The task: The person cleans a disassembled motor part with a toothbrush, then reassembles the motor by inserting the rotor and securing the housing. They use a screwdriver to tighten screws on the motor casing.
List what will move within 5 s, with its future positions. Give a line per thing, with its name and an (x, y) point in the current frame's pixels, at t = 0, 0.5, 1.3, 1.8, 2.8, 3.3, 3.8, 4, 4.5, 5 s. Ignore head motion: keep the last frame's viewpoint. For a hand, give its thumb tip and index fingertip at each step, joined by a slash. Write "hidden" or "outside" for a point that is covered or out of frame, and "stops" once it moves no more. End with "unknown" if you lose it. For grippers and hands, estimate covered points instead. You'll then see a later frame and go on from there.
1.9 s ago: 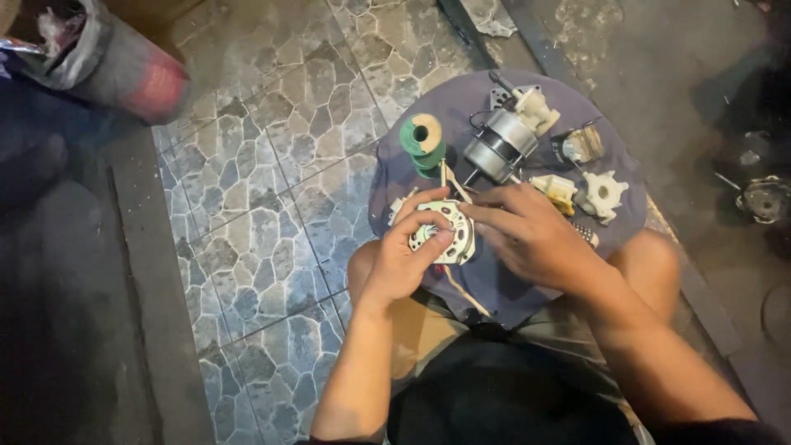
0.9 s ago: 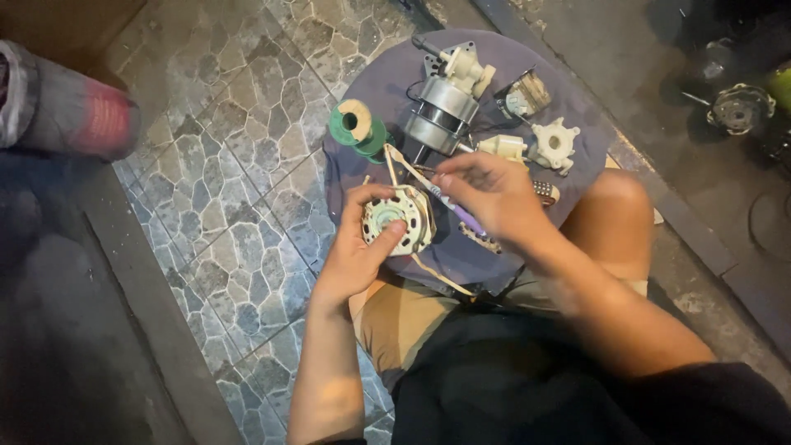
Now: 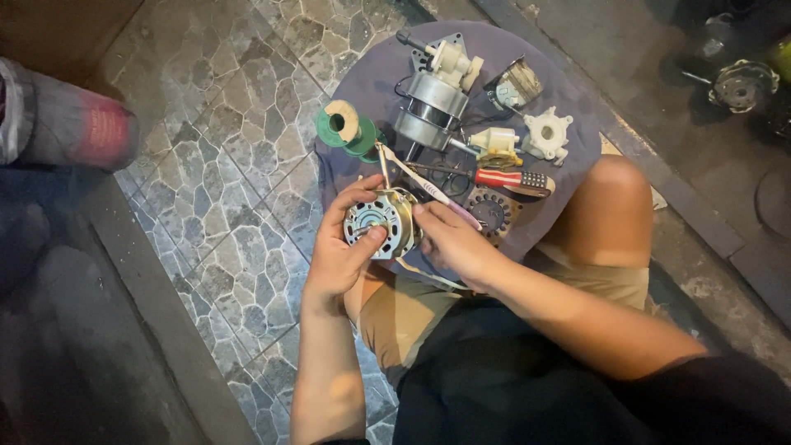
brass-colored motor with shaft and white cable: (381, 224) (384, 217) (386, 241) (390, 241) (394, 241) (397, 232) stops
left hand: (385, 228)/(373, 199) (384, 215)/(387, 189) (399, 272)/(370, 211) (381, 244)/(363, 206) (401, 258)/(375, 211) (415, 249)/(380, 207) (422, 243)/(386, 203) (422, 244)/(393, 199) (416, 244)/(399, 200) (410, 244)/(398, 205)
right hand: (417, 202)/(410, 224) (419, 216)/(413, 224) (398, 287)/(412, 229) (395, 275)/(408, 219) (434, 233)/(419, 222) (424, 228)/(415, 226) (428, 225)/(427, 220) (433, 230)/(432, 225) (428, 232)/(425, 226) (426, 232)/(424, 226)

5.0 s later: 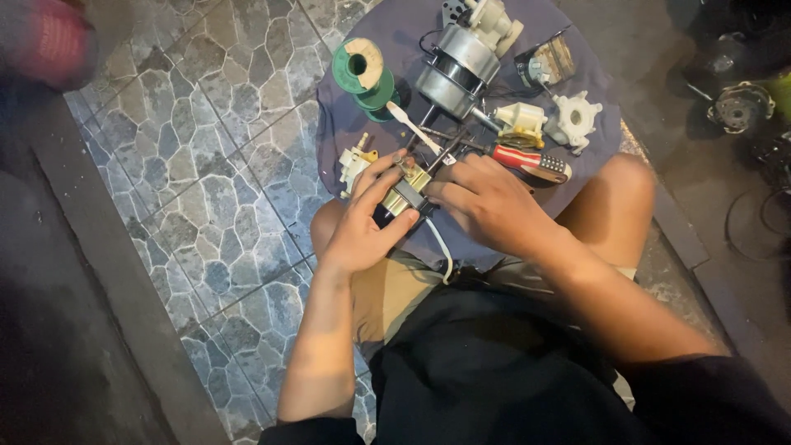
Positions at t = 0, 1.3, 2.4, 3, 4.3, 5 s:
thin metal screw: hidden hidden hidden hidden (464, 189) (442, 196)
left hand: (417, 210)/(410, 166) (419, 208)/(409, 204) (406, 215)/(398, 214) (401, 218)/(397, 215) (454, 220)/(458, 196) (435, 198)/(438, 196)
right hand: (436, 198)/(436, 191) (456, 192)/(459, 184) (452, 204)/(437, 194) (444, 216)/(437, 203) (467, 215)/(496, 131) (439, 204)/(440, 191)

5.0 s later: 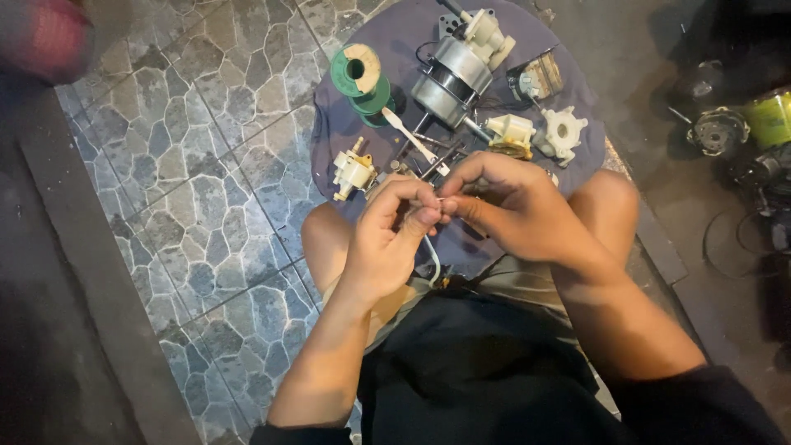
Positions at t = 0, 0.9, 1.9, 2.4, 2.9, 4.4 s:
left hand: (434, 203)/(437, 201) (377, 222)/(378, 224) (409, 211)/(400, 214) (402, 215)/(400, 214) (404, 219)/(404, 215) (401, 222)/(404, 219)
right hand: (438, 209)/(439, 196) (434, 193)/(428, 183) (425, 205)/(430, 205) (425, 204)/(429, 208) (425, 208)/(427, 207) (418, 206)/(425, 206)

